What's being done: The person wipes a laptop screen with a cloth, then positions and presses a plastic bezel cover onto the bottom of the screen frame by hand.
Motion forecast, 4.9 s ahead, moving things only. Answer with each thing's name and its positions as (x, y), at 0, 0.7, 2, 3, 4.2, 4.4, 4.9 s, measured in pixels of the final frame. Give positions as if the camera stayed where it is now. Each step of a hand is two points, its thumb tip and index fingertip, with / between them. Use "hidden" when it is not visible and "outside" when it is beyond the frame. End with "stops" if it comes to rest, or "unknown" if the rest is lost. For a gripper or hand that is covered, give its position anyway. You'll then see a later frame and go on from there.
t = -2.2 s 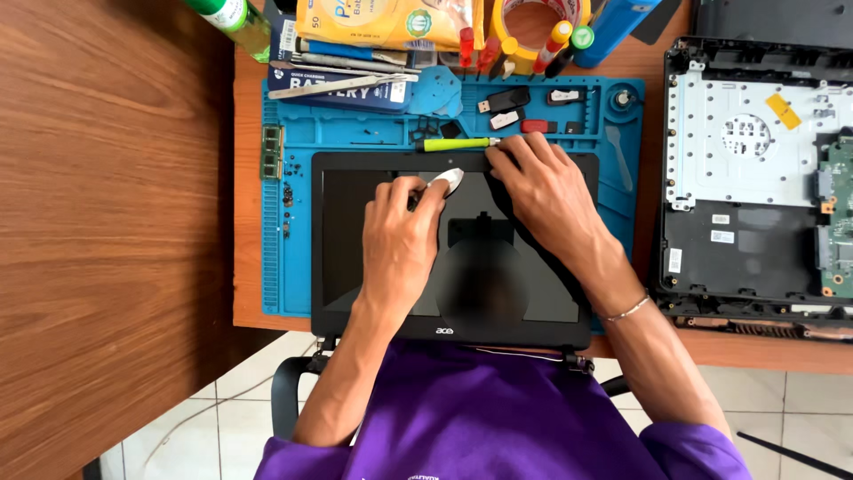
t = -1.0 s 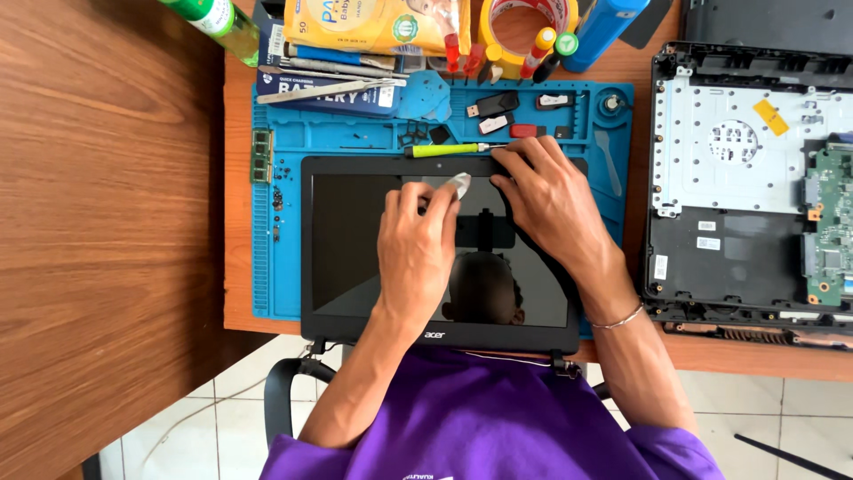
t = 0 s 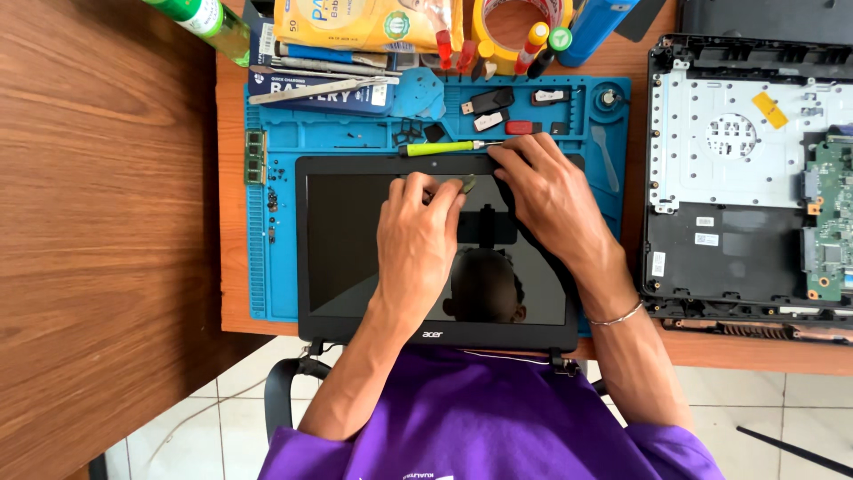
Acer laptop screen assembly: (439, 252) (438, 251) (437, 250) (435, 252) (438, 257) (437, 259) (427, 267)
metal pry blade with black handle: (449, 191) (453, 192) (456, 191) (395, 192) (394, 185) (384, 189) (245, 230)
left hand: (461, 201)/(460, 187) (462, 203)/(460, 185) (472, 195)/(472, 178) (394, 195)/(396, 186) (394, 196)/(392, 176) (393, 202)/(378, 173) (255, 229)/(240, 225)
right hand: (500, 174)/(492, 151) (512, 175)/(494, 149) (519, 174)/(512, 146) (516, 177)/(518, 156) (525, 185)/(528, 165) (527, 185)/(527, 166) (517, 190)/(513, 171)

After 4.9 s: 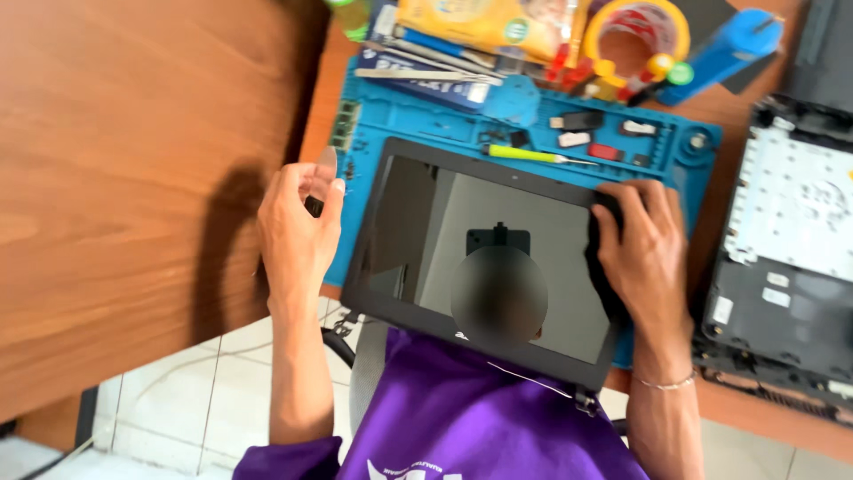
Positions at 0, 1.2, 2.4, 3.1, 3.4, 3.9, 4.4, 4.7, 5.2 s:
Acer laptop screen assembly: (489, 261) (517, 266) (585, 262) (582, 253) (577, 253) (578, 256) (587, 256) (589, 262) (545, 270)
metal pry blade with black handle: (321, 183) (324, 228) stops
thin black plastic sheet: (726, 47) (726, 47) (726, 39) (732, 42) (733, 44) (741, 34) outside (841, 164) (548, 226)
left hand: (338, 182)/(325, 176) (428, 192)/(415, 167) (678, 173)/(681, 153) (654, 170)/(657, 151) (648, 171)/(650, 152) (643, 170)/(645, 152) (641, 175)/(647, 154) (644, 197)/(646, 178) (565, 237)/(565, 230)
right hand: (600, 208)/(604, 189) (611, 223)/(627, 199) (753, 101)/(798, 36) (758, 102)/(817, 25) (749, 113)/(821, 24) (755, 95)/(795, 70) outside (838, 248)/(849, 280) (597, 284)/(610, 266)

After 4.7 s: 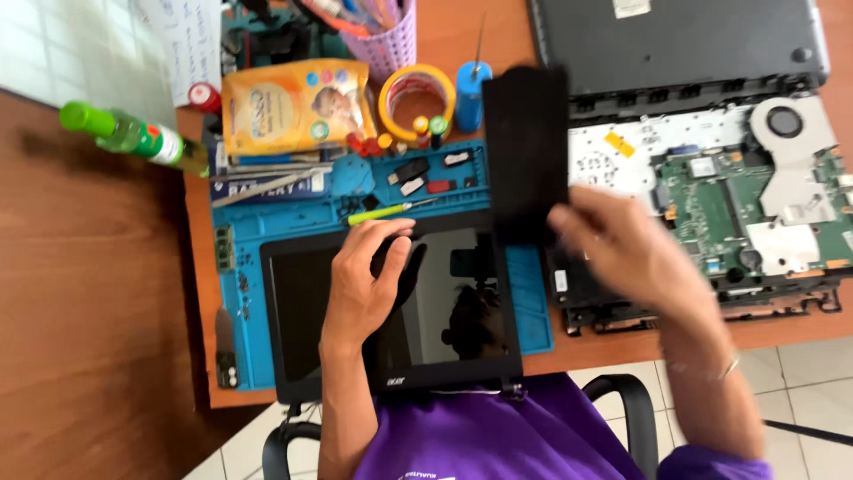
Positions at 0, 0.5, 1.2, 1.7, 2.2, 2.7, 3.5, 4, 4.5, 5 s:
Acer laptop screen assembly: (391, 307) (390, 316) (379, 321) (377, 318) stops
thin black plastic sheet: (526, 156) (382, 282) (358, 289) (369, 279) (381, 277) (388, 273) (374, 274) (369, 280) (375, 286) (381, 289)
left hand: (406, 240)/(407, 223) (389, 285)/(395, 277) (352, 296)/(367, 263) (371, 283)/(379, 255) (385, 274)/(389, 261) (394, 260)/(398, 249) (396, 266)/(397, 260) (375, 269)/(382, 255) (383, 267)/(382, 249) (397, 266)/(395, 246)
right hand: (558, 215)/(583, 232) (430, 311)/(436, 291) (430, 247)/(425, 230) (425, 242)/(419, 226) (426, 239)/(418, 223) (435, 240)/(426, 225) (430, 237)/(418, 222) (437, 239)/(427, 224) stops

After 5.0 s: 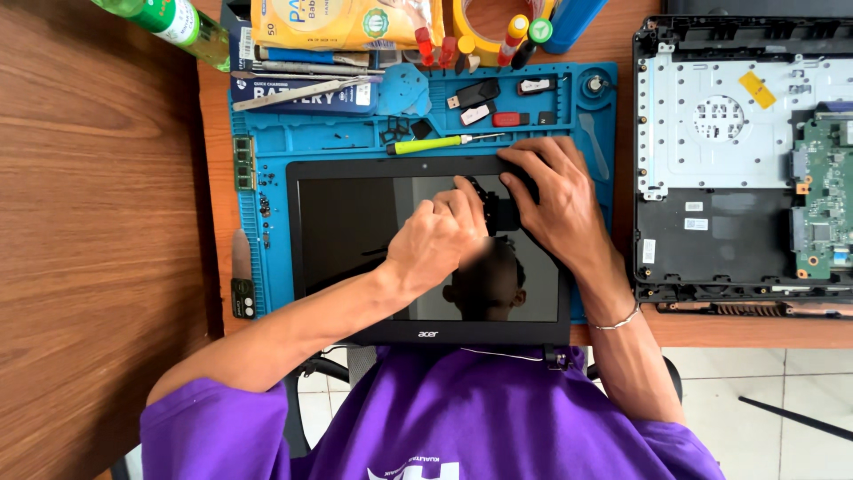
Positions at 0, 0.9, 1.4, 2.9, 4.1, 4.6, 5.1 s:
thin black plastic sheet: (433, 224) (434, 220) (435, 221) (392, 292) (374, 287) (347, 279) (345, 278)
left hand: (452, 201)/(455, 177) (466, 205)/(462, 187) (469, 210)/(465, 188) (429, 305)/(419, 297) (423, 310)/(422, 305) (380, 295)/(385, 296) (377, 293)/(386, 293)
right hand: (506, 176)/(504, 154) (513, 172)/(507, 151) (539, 169)/(514, 150) (481, 362)/(484, 313) (483, 353)/(490, 321) (455, 349)/(461, 322) (442, 345)/(445, 317)

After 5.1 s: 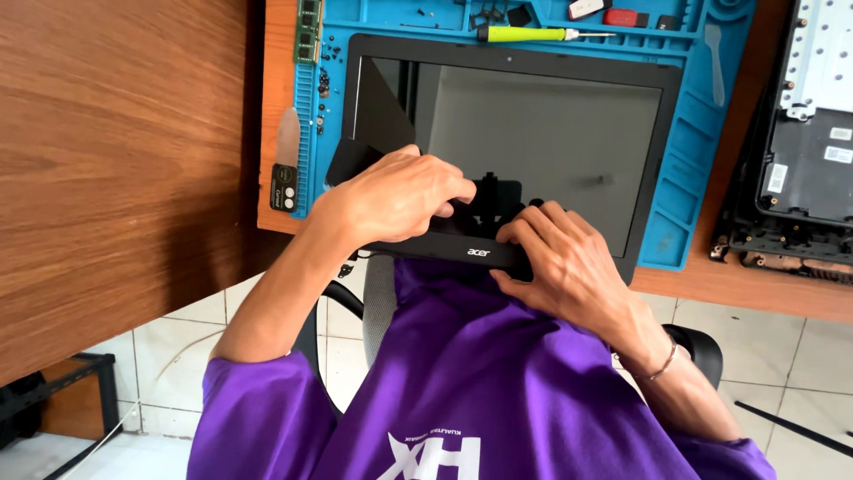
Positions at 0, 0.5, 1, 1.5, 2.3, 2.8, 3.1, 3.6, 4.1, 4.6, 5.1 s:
thin black plastic sheet: (399, 185) (388, 181) (382, 175) (364, 170) (381, 185) (382, 183) (386, 183) (384, 187) (382, 188) (383, 194) (383, 196)
left hand: (430, 208)/(440, 209) (428, 208)/(430, 209) (429, 208)/(431, 207) (409, 202)/(422, 199) (427, 217)/(434, 207) (425, 217)/(434, 204) (430, 219)/(436, 205) (423, 244)/(420, 215) (415, 256)/(419, 228) (415, 244)/(428, 230) (422, 257)/(426, 225)
right hand: (497, 271)/(508, 238) (488, 269)/(499, 239) (472, 267)/(477, 232) (470, 268)/(476, 238) (453, 266)/(459, 234) (450, 264)/(456, 228) (454, 265)/(460, 231) (458, 268)/(461, 229) (456, 268)/(459, 230) stops

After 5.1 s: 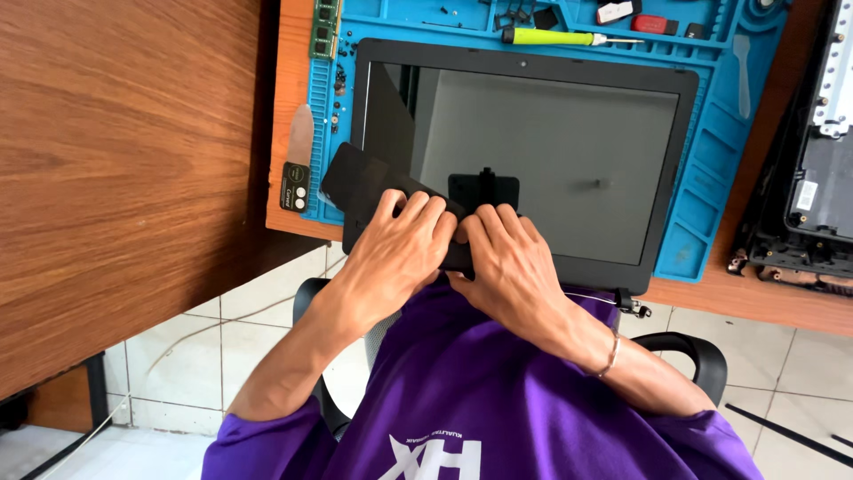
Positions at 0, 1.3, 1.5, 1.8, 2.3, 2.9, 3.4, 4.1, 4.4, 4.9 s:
lime green screwdriver: (558, 37) (558, 37) (558, 37) (558, 37) (570, 37) (603, 12) stops
left hand: (430, 261)/(435, 229) (447, 271)/(450, 231) (448, 273)/(447, 227) (484, 138)/(472, 105) (516, 60)/(521, 20) (554, 20)/outside (537, 13)/outside (345, 73)/(347, 53) (348, 77)/(347, 55) (355, 73)/(352, 58)
right hand: (457, 275)/(468, 238) (536, 195)/(550, 158) (595, 94)/(608, 60) (611, 52)/(614, 29) (635, 59)/(658, 24) (686, 34)/(703, 1) (702, 44)/(714, 8) (760, 105)/(741, 68) (777, 137)/(745, 93) (797, 149)/(754, 96)

